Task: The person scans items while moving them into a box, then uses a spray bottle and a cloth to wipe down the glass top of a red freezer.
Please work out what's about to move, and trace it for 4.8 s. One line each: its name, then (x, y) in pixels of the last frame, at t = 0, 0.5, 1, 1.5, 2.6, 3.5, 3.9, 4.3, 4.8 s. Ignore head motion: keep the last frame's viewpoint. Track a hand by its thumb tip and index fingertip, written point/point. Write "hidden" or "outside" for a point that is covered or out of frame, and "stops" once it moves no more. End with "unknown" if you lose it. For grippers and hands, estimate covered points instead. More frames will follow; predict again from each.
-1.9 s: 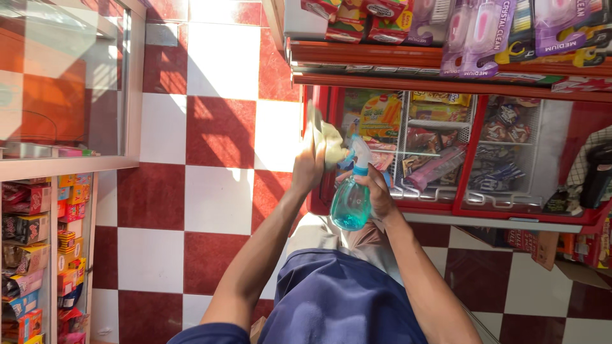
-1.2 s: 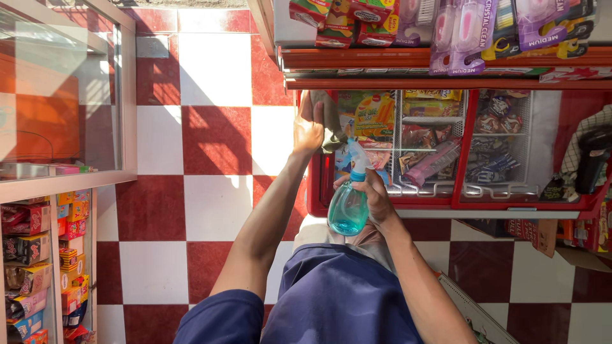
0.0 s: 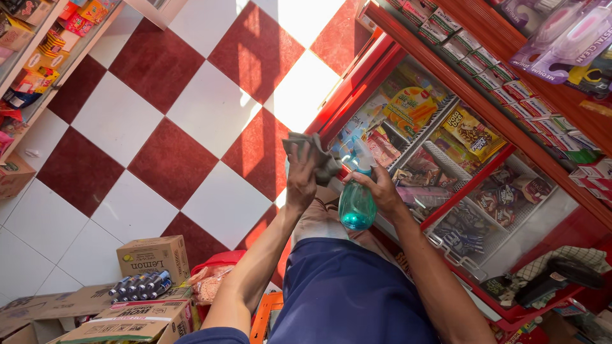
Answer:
teal spray bottle: (358, 196) (391, 221) (395, 235) (383, 243) (391, 268) (393, 255) (390, 249) (400, 250) (412, 235)
olive green cleaning cloth: (314, 156) (339, 178) (366, 202) (350, 181) (394, 216) (388, 163) (411, 179) (438, 161) (458, 150)
left hand: (313, 168)/(316, 153) (330, 191)/(345, 178) (357, 219)/(380, 215) (332, 195)/(356, 189) (379, 236)/(405, 228) (392, 196)/(410, 151) (418, 209)/(441, 174) (431, 201)/(450, 167) (465, 165)/(486, 138)
right hand: (354, 175)/(350, 170) (389, 198)/(385, 194) (396, 214)/(393, 201) (391, 225)/(404, 203) (408, 254)/(419, 240) (410, 243)/(422, 225) (406, 235)/(417, 221) (417, 238)/(432, 222) (427, 218)/(437, 203)

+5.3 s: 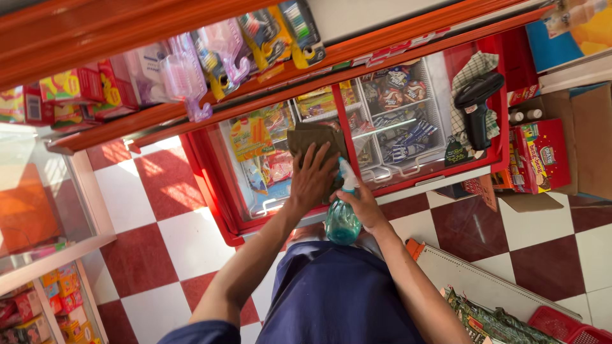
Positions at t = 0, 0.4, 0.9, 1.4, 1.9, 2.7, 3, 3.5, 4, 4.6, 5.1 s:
teal spray bottle: (343, 212) (352, 213) (346, 221) (338, 222) (331, 224) (334, 222) (307, 222) (331, 222) (313, 227) (320, 231) (319, 225)
olive green cleaning cloth: (317, 150) (310, 131) (315, 169) (301, 153) (282, 176) (305, 167) (252, 164) (295, 139) (305, 148) (293, 155) (270, 181)
left hand: (336, 176)/(336, 153) (327, 126)/(312, 97) (333, 191)/(321, 149) (328, 166)/(302, 123) (301, 201)/(286, 151) (326, 197)/(312, 145) (283, 188)/(251, 137) (333, 164)/(298, 113) (294, 200)/(286, 161) (323, 165)/(313, 132) (304, 210)/(294, 164)
right hand: (338, 193)/(338, 170) (351, 194)/(350, 179) (346, 202)/(345, 182) (338, 204)/(337, 180) (331, 203)/(326, 200) (338, 203)/(334, 183) (302, 203)/(302, 175) (331, 198)/(328, 178) (314, 205)/(310, 186) (326, 209)/(324, 189) (324, 204)/(318, 204)

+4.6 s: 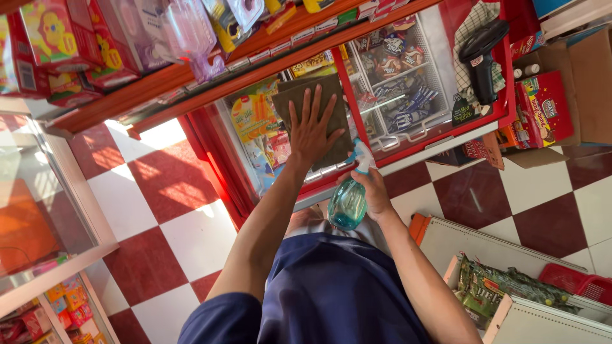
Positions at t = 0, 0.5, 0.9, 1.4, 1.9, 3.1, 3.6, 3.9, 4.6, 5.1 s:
teal spray bottle: (349, 196) (348, 190) (381, 186) (398, 155) (424, 149) (440, 133) (462, 125) (451, 131) (365, 166) (343, 180)
olive green cleaning cloth: (313, 120) (291, 150) (332, 135) (339, 116) (366, 97) (424, 81) stops
black barcode scanner: (481, 57) (481, 57) (481, 57) (481, 57) (481, 57) (481, 57) (481, 57) (482, 62) (348, 93) (302, 140)
checkered cloth: (471, 40) (471, 40) (471, 40) (471, 40) (471, 40) (471, 40) (471, 40) (476, 36) (320, 83) (301, 109)
left hand: (343, 129)/(331, 93) (327, 178)/(314, 131) (371, 158)/(353, 117) (346, 131)/(347, 110) (361, 104)/(350, 88) (455, 92)/(458, 76) (480, 119)/(472, 75) (466, 116)/(459, 83) (372, 143)/(353, 116) (356, 151)/(343, 133)
right hand: (354, 172)/(348, 154) (351, 167)/(343, 169) (390, 163)/(380, 164) (401, 130)/(396, 114) (422, 125)/(413, 116) (448, 103)/(443, 101) (470, 111)/(460, 86) (467, 84)/(502, 61) (358, 118)/(368, 82) (357, 111)/(361, 83)

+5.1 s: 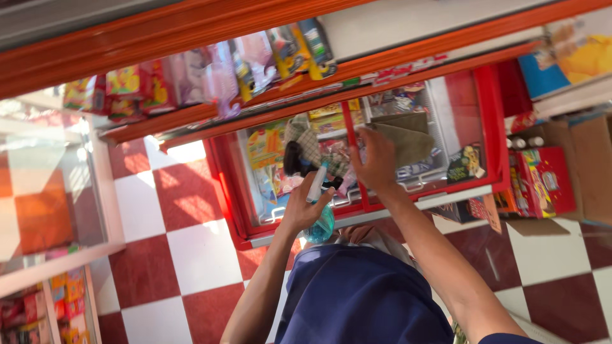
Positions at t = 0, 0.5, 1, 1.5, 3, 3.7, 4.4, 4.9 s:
teal spray bottle: (319, 214) (348, 200) (376, 193) (412, 188) (421, 180) (444, 172) (432, 178) (424, 172)
olive green cleaning cloth: (402, 140) (393, 150) (388, 132) (448, 115) (447, 114) (497, 108) (493, 116) (441, 108)
left hand: (334, 190)/(327, 173) (367, 178)/(363, 164) (387, 163)/(376, 148) (415, 157)/(403, 148) (420, 143)/(412, 138) (462, 130)/(450, 132) (450, 136)/(435, 140) (434, 132)/(421, 133)
right hand: (347, 156)/(354, 132) (378, 170)/(387, 149) (368, 153)/(370, 122) (412, 115)/(427, 87) (427, 127)/(423, 98) (523, 96)/(514, 94) (495, 112)/(504, 99) (446, 118)/(431, 107)

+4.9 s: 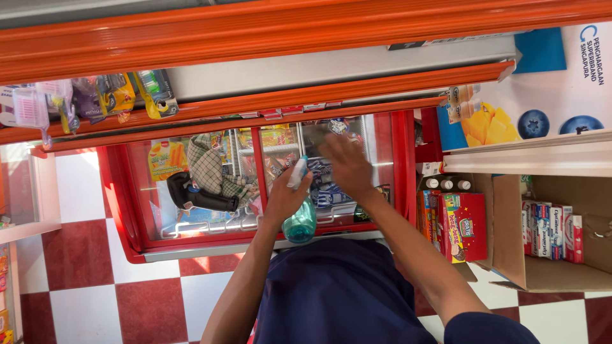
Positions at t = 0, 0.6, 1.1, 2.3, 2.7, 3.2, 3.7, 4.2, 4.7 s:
teal spray bottle: (299, 213) (302, 216) (290, 218) (271, 221) (268, 220) (271, 224) (283, 227) (302, 227) (320, 226)
olive green cleaning cloth: (330, 146) (353, 136) (318, 140) (255, 139) (264, 134) (252, 142) (307, 137) (360, 131) (384, 127)
left hand: (310, 175)/(306, 171) (320, 180)/(311, 172) (290, 181)/(282, 169) (264, 184)/(252, 165) (260, 182)/(260, 176) (269, 186)/(266, 176) (298, 190)/(294, 177) (324, 191)/(316, 184) (345, 192)/(336, 180)
right hand: (337, 156)/(323, 143) (350, 153)/(348, 142) (311, 148)/(311, 123) (272, 166)/(255, 149) (270, 149)/(257, 133) (267, 165)/(255, 149) (304, 160)/(297, 140) (356, 151)/(362, 129) (369, 138)/(382, 118)

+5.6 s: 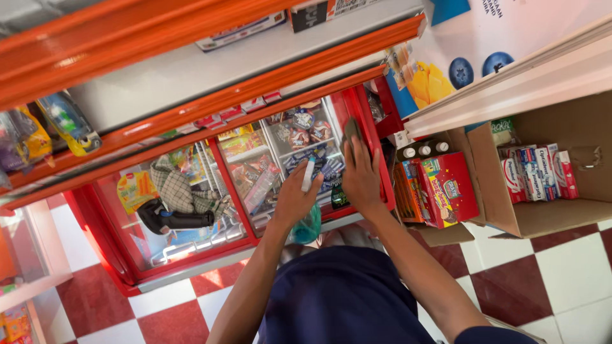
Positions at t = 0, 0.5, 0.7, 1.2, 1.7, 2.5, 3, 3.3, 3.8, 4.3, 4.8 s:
teal spray bottle: (307, 217) (297, 216) (274, 223) (252, 226) (240, 228) (221, 235) (220, 236) (224, 237) (229, 237) (244, 230) (294, 224)
olive green cleaning cloth: (352, 137) (336, 120) (261, 152) (326, 111) (243, 182) (222, 177) (227, 181) (227, 169) (250, 170) (252, 154) (348, 143)
left hand: (322, 175)/(313, 163) (298, 178)/(293, 173) (258, 190)/(255, 184) (232, 192)/(238, 192) (220, 192)/(227, 188) (215, 196)/(222, 191) (213, 197)/(218, 192) (215, 199)/(223, 196) (216, 197)/(228, 197) (229, 186)/(242, 188) (305, 185)/(306, 182)
right hand: (349, 165)/(351, 142) (330, 146)/(332, 123) (280, 173)/(271, 152) (316, 137)/(314, 114) (271, 197)/(246, 190) (235, 199)/(218, 181) (234, 207)/(222, 189) (235, 191)/(223, 170) (266, 185)/(252, 174) (265, 181)/(254, 160) (353, 159)/(347, 141)

